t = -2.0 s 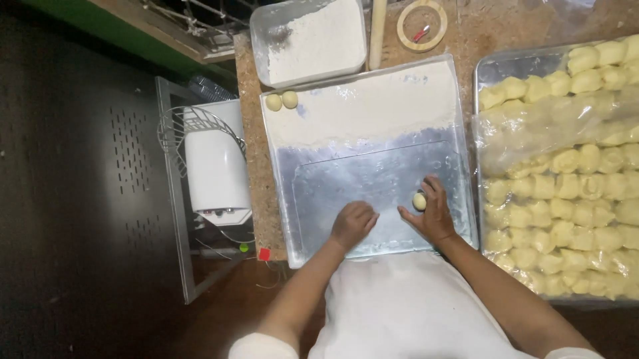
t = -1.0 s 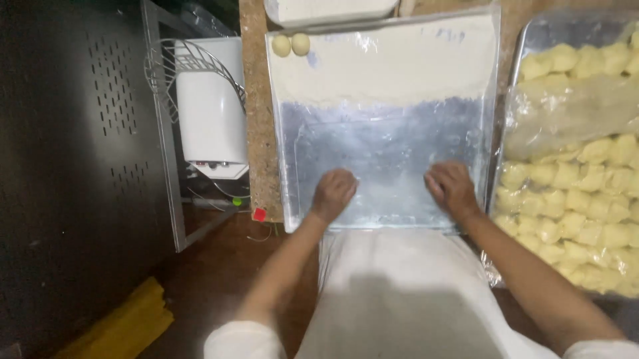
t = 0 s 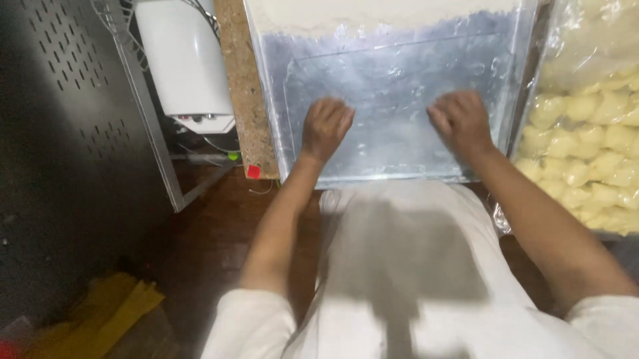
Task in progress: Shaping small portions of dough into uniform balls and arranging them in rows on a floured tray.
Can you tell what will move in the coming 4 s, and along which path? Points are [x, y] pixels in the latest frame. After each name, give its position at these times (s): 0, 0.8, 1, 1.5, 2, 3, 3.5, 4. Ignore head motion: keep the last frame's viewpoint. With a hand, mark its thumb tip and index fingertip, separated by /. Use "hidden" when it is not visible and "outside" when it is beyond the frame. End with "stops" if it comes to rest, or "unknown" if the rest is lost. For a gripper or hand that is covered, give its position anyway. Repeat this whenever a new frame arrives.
left hand: [353, 111]/[347, 111] [368, 141]/[362, 140] [384, 121]/[377, 109] [365, 99]/[365, 94] [364, 136]/[364, 129] [345, 121]/[346, 117] [380, 112]/[376, 110] [364, 117]/[358, 96]
right hand: [430, 109]/[438, 106] [414, 151]/[438, 124] [407, 96]/[419, 90] [408, 96]/[415, 98] [424, 133]/[429, 134] [441, 117]/[446, 113] [395, 116]/[400, 113] [404, 137]/[408, 128]

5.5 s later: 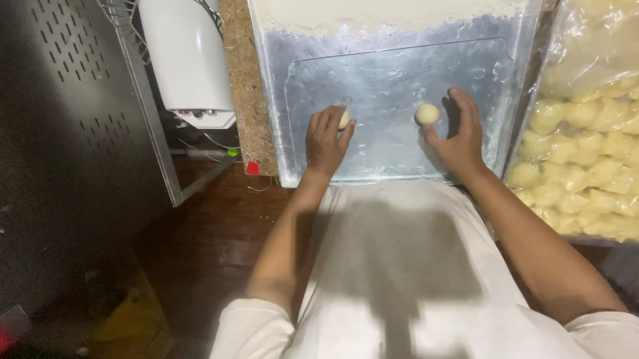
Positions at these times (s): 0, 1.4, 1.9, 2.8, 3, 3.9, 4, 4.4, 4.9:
yellow dough ball: [343, 120] [389, 132] [391, 124] outside outside outside stops
yellow dough ball: [427, 115] [427, 115] [427, 115] [427, 115] [427, 115] [435, 90] [434, 88] [429, 101] [482, 110]
left hand: [353, 121]/[346, 106] [381, 122]/[390, 116] [393, 130]/[391, 109] outside outside [348, 15]/outside [409, 68]/[412, 37] [443, 96]/[436, 82] [345, 96]/[339, 82]
right hand: [425, 126]/[451, 92] [396, 148]/[399, 130] [405, 128]/[406, 119] [432, 80]/[445, 53] [448, 82]/[458, 60] [451, 84]/[437, 69] [453, 78]/[431, 67] [441, 92]/[414, 83] [474, 115]/[489, 114]

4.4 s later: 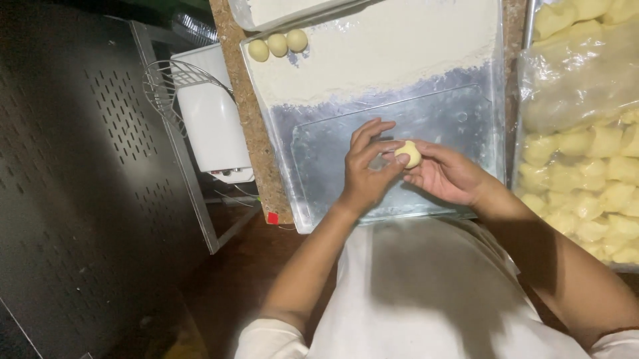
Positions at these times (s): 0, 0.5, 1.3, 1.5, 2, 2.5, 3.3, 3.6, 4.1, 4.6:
yellow dough ball: [407, 155] [436, 169] [357, 99] [319, 65] [307, 42] [311, 30] [317, 35] stops
left hand: [410, 157]/[402, 145] [334, 158]/[328, 146] [346, 164]/[332, 150] [347, 166]/[332, 153] [342, 162]/[329, 152] [342, 163]/[329, 153] [350, 166]/[335, 154] [352, 170]/[338, 155] stops
right hand: [417, 146]/[394, 139] [428, 176]/[437, 177] [355, 118]/[343, 88] [322, 73]/[306, 50] [307, 53]/[297, 33] [300, 56]/[300, 49] [439, 115]/[436, 113] [620, 24]/[619, 8] outside outside

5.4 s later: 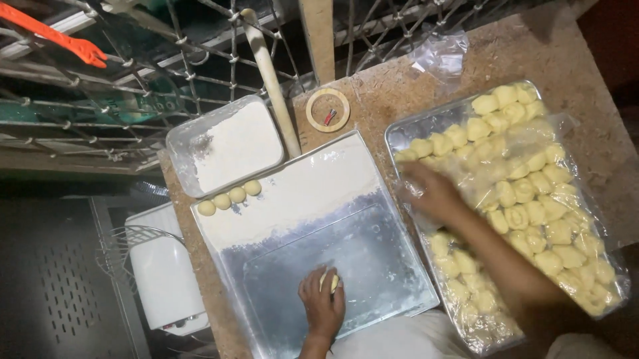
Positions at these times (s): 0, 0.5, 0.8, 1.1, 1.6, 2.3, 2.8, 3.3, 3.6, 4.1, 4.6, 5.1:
yellow dough portion: [485, 104] [479, 101] [492, 92] [516, 70] [343, 277] [308, 258] [314, 248] [319, 252] [330, 247] [376, 282] [365, 262] [365, 262]
small dough scrap: hidden hidden hidden hidden hidden hidden [499, 92] [464, 86] hidden hidden hidden hidden
clear plastic sheet: [509, 224] [509, 224] [509, 224] [509, 224] [509, 224] [509, 224] [509, 224] [509, 224] [509, 224] [509, 224] [512, 228] [500, 214]
left hand: [338, 286]/[335, 272] [333, 286]/[332, 274] [334, 286]/[332, 274] [334, 286]/[333, 274] [358, 297]/[330, 270] [290, 251]/[315, 235] [297, 242]/[324, 228] [303, 249]/[323, 232] [322, 253]/[317, 230] [386, 287]/[381, 270] [443, 239]/[449, 191] [380, 175]/[381, 170]
right hand: [398, 190]/[398, 165] [474, 107]/[488, 91] [487, 97]/[486, 90] [526, 70]/[521, 57] [343, 281]/[338, 269] [468, 110]/[455, 101] [498, 96]/[502, 97] [466, 94]/[458, 80] [355, 259]/[344, 232] [491, 176]/[482, 150] [557, 123]/[557, 119] [561, 109]/[562, 105]

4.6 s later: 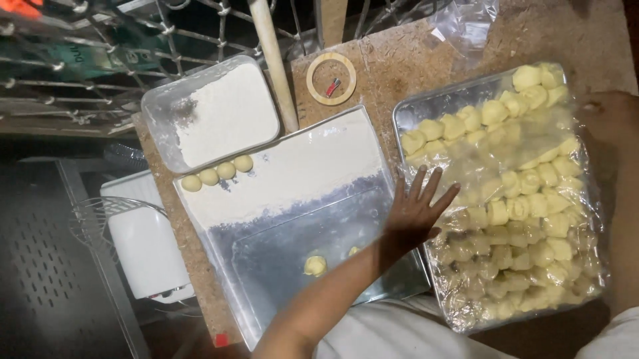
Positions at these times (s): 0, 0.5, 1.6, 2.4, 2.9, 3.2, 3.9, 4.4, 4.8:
yellow dough portion: [316, 265] [316, 265] hidden [298, 273] hidden hidden hidden hidden hidden
yellow dough portion: [354, 251] [354, 251] [354, 251] [358, 264] [353, 256] [350, 252] hidden hidden hidden
clear plastic sheet: [504, 214] [497, 201] [497, 202] [486, 205] stops
left hand: [441, 232]/[457, 185] [381, 159]/[382, 154] [381, 142]/[392, 127] [302, 281]/[298, 269] [296, 268]/[275, 246] [317, 289]/[307, 267] [291, 261]/[278, 239] [289, 264]/[283, 253] [294, 258]/[283, 244]
right hand: [575, 112]/[574, 107] [581, 96]/[583, 92] [572, 98]/[574, 93] [358, 266]/[349, 254] [327, 253]/[326, 232] [338, 268]/[333, 250] [331, 246]/[323, 227] [339, 248]/[330, 233] [327, 239]/[318, 226]

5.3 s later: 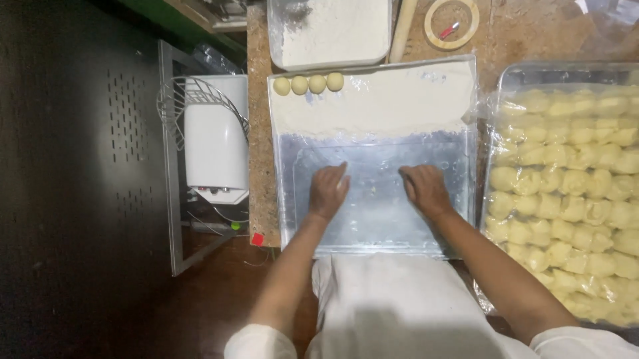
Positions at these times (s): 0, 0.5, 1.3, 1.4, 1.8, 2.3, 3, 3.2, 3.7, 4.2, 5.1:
yellow dough portion: hidden hidden hidden hidden hidden hidden hidden hidden hidden [419, 212] [419, 198]
left hand: [349, 182]/[348, 170] [342, 192]/[343, 185] [339, 192]/[339, 189] [348, 207]/[347, 206] [352, 201]/[348, 202] [370, 192]/[367, 192] [369, 215]/[364, 216] [349, 192]/[344, 194] [360, 204]/[355, 203] [365, 188]/[361, 188] [368, 201]/[363, 201]
right hand: [404, 183]/[402, 175] [419, 195]/[416, 185] [418, 192]/[420, 189] [410, 204]/[414, 201] [404, 199]/[408, 198] [389, 195]/[393, 193] [396, 211]/[400, 209] [410, 193]/[414, 192] [405, 201]/[409, 199] [403, 209]/[420, 187] [420, 205]/[443, 181]

